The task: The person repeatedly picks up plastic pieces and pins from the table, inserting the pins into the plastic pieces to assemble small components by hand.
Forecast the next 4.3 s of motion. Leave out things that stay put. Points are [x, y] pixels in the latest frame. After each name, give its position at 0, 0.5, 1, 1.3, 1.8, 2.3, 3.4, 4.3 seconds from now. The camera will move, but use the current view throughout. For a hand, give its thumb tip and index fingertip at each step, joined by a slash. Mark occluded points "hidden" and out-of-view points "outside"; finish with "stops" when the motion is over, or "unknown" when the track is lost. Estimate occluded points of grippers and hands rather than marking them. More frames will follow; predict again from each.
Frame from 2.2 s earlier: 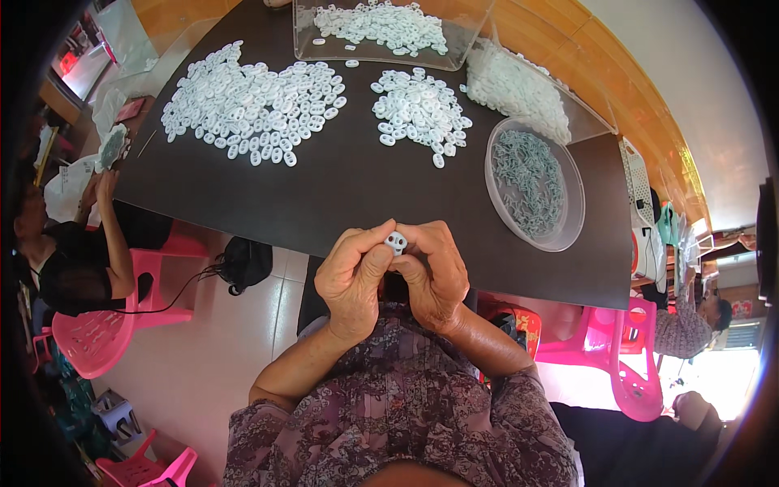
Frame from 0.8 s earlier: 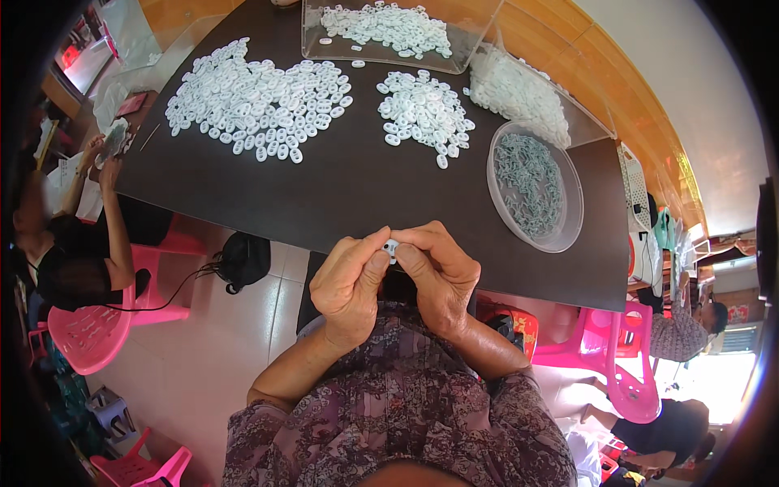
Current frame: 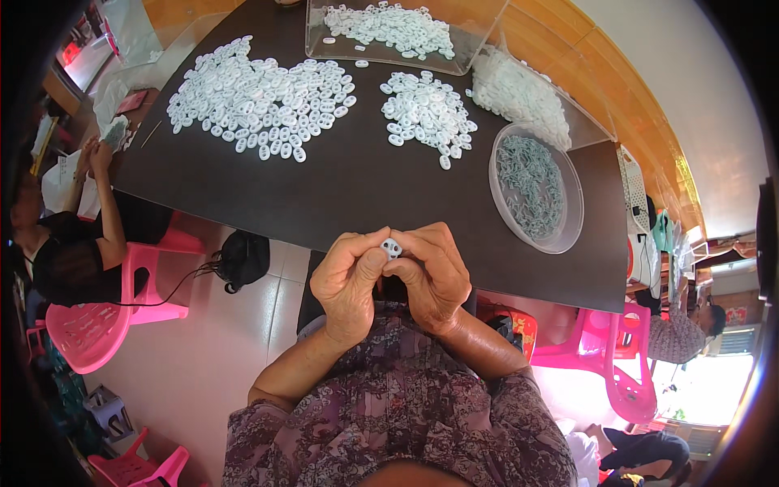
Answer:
white oval plastic assembly: [391, 248] [392, 249] [391, 241] [429, 216] hidden hidden hidden hidden
left hand: [382, 253]/[385, 231] [382, 249]/[389, 238] [377, 240]/[386, 232] [392, 227]/[397, 207] [382, 145]/[393, 145] [379, 147]/[395, 142] [382, 136]/[382, 136] [393, 159]/[390, 150]
right hand: [383, 263]/[397, 234] [385, 255]/[398, 234] [388, 242]/[396, 227] [436, 221]/[442, 208] [546, 63]/[548, 60] [559, 85]/[558, 80] [546, 169]/[547, 163] [515, 184]/[515, 184]

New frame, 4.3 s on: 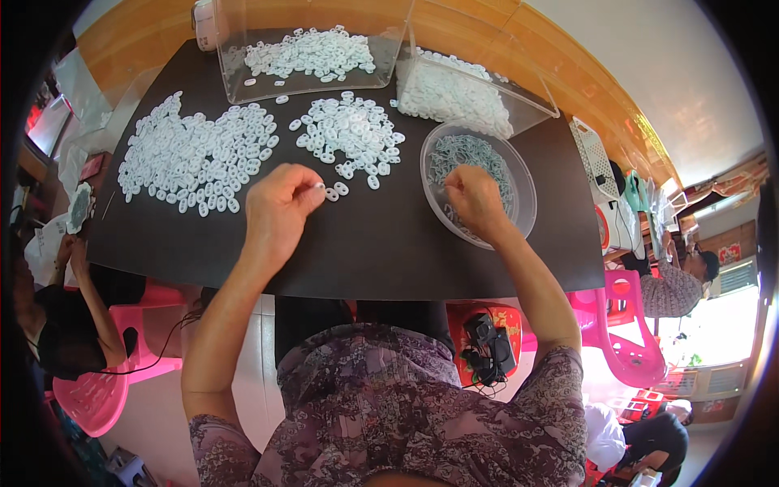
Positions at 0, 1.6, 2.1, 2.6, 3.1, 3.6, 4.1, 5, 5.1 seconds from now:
white oval plastic piece: [319, 186] [333, 251] [332, 251] [321, 254] [326, 256] [311, 252] [309, 249] [313, 255] [314, 254]
small gray pin: hidden [344, 251] [340, 253] [330, 254] [330, 256] [321, 252] stops
white oval plastic piece: [341, 189] [341, 189] [341, 189] [341, 189] [341, 189] [341, 189] [349, 189] [335, 238] [335, 238]
left hand: [316, 193]/[313, 184] [333, 249]/[335, 247] [329, 252]/[333, 248] [324, 255]/[326, 252] [326, 262]/[323, 256] [312, 256]/[313, 247] [309, 253]/[310, 245] [313, 259]/[312, 243] [314, 260]/[314, 242]
right hand: [454, 185]/[454, 185] [355, 252]/[354, 231] [350, 255]/[349, 236] [339, 254]/[339, 242] [335, 257]/[336, 255] [334, 240]/[334, 235] [355, 194]/[353, 186] [341, 239]/[337, 232] [341, 239]/[338, 231]

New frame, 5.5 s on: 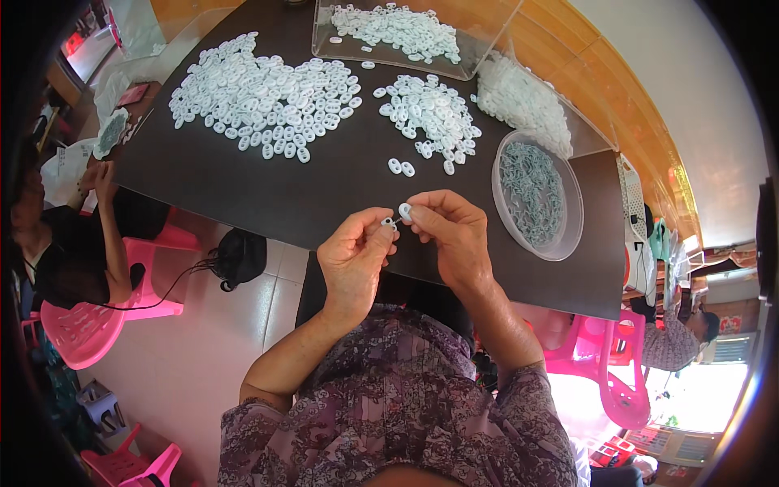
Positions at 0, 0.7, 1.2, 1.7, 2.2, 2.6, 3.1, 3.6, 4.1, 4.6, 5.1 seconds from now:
white oval plastic piece: [388, 224] [387, 225] [390, 229] [393, 234] [395, 242] [395, 245] [394, 243] [400, 245] hidden hidden hidden
white oval plastic piece: [405, 212] [397, 215] [392, 223] [394, 226] [396, 235] [395, 242] [395, 240] [401, 242] hidden hidden hidden
left hand: [389, 228]/[390, 212] [390, 228]/[389, 214] [389, 232]/[393, 207] [384, 230]/[390, 210] [387, 241]/[393, 220] [385, 243]/[391, 225] [383, 242]/[390, 225] [390, 240]/[396, 228] [368, 114]/[383, 103] [380, 125]/[383, 126] [396, 150]/[402, 143]
right hand: [416, 210]/[411, 203] [407, 218]/[408, 211] [403, 227]/[401, 218] [394, 249]/[401, 222] [393, 253]/[404, 230] [392, 252]/[404, 233] [391, 251]/[404, 232] [392, 250]/[405, 236] [542, 126]/[550, 113] [572, 83]/[576, 80] [565, 106]/[569, 99]

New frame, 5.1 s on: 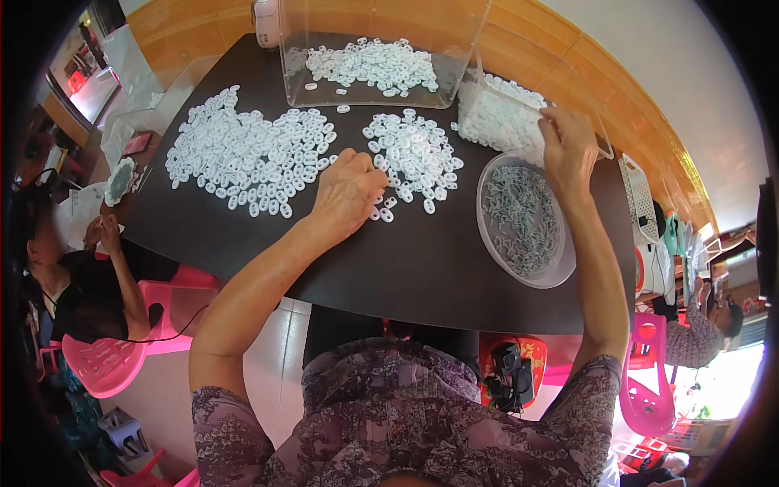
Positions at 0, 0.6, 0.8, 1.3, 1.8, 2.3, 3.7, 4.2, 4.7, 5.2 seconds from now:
white oval plastic piece: hidden hidden hidden [391, 254] [399, 268] [389, 275] [381, 286] [378, 280] [373, 275] [366, 268]
small gray pin: hidden hidden hidden hidden [405, 267] [393, 278] [390, 285] [385, 281] [382, 276] [375, 267]
left hand: [378, 192]/[382, 185] [407, 215]/[405, 209] [415, 241]/[412, 238] [397, 258]/[396, 247] [399, 271]/[396, 254] [388, 277]/[387, 263] [381, 290]/[381, 274] [381, 287]/[379, 272] [373, 281]/[373, 262] [366, 273]/[358, 244]
right hand: [546, 122]/[549, 113] [515, 212]/[513, 208] [498, 226]/[502, 228] [502, 214]/[505, 216] [414, 270]/[414, 263] [402, 286]/[400, 279] [398, 289]/[397, 275] [392, 283]/[391, 272] [388, 280]/[387, 273] [393, 279]/[394, 253]

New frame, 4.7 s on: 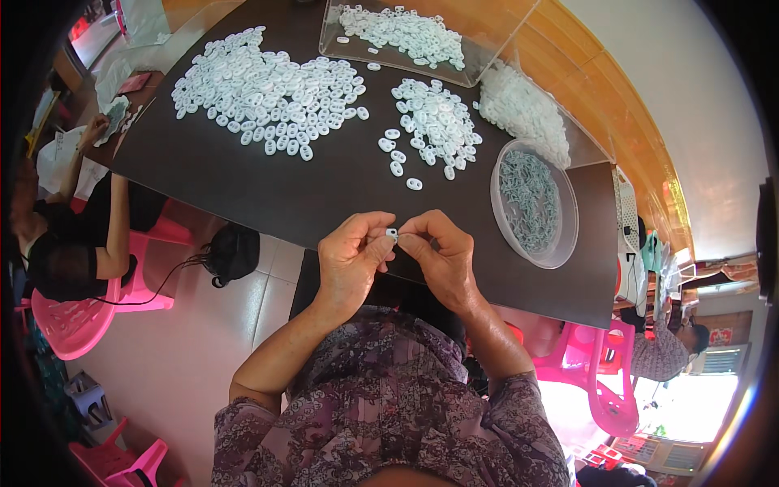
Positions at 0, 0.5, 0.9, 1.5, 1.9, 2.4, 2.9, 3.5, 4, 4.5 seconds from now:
white oval plastic piece: [391, 233] [385, 224] [403, 231] [419, 239] [424, 236] [420, 235] [428, 239] stops
left hand: [391, 239]/[392, 219] [386, 229]/[379, 199] [394, 236]/[393, 211] [505, 378]/[534, 367] [487, 365]/[508, 354] [385, 409]/[391, 402] [367, 416]/[364, 412] [495, 397]/[482, 403] [504, 413]/[507, 415] [502, 410]/[508, 406]
right hand: [404, 240]/[404, 232] [411, 239]/[416, 212] [409, 241]/[408, 230] [427, 246]/[426, 235] [432, 242]/[429, 234] [427, 238]/[425, 231] [435, 243]/[432, 237] [434, 244]/[431, 237] unknown

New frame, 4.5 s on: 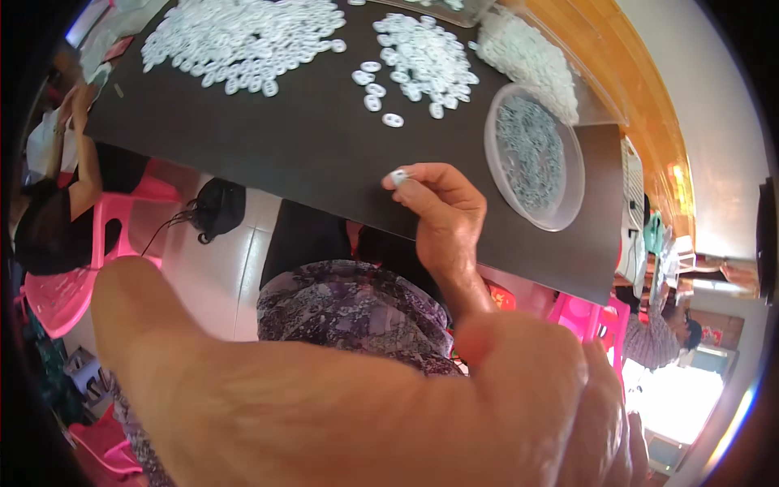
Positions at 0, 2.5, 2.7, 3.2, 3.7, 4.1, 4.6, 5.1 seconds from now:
white oval plastic piece: [398, 177] [390, 175] [394, 170] [389, 170] [371, 171] [379, 173] [353, 153] [350, 151]
white oval plastic piece: [392, 119] [392, 119] [392, 119] [392, 119] [392, 119] [392, 119] [392, 119] [387, 134]
left hand: [446, 440]/[455, 438] [496, 462]/[521, 435] [488, 454]/[516, 429] outside/[484, 464] [303, 451]/[310, 444] [372, 186]/[373, 156] [346, 152]/[352, 149] [340, 146]/[348, 145]
right hand: [405, 184]/[402, 174] [396, 182]/[394, 172] [398, 179]/[396, 168] [396, 178]/[393, 168] [389, 177]/[385, 167] [389, 181]/[386, 170] [405, 146]/[407, 136] [394, 138]/[398, 129]

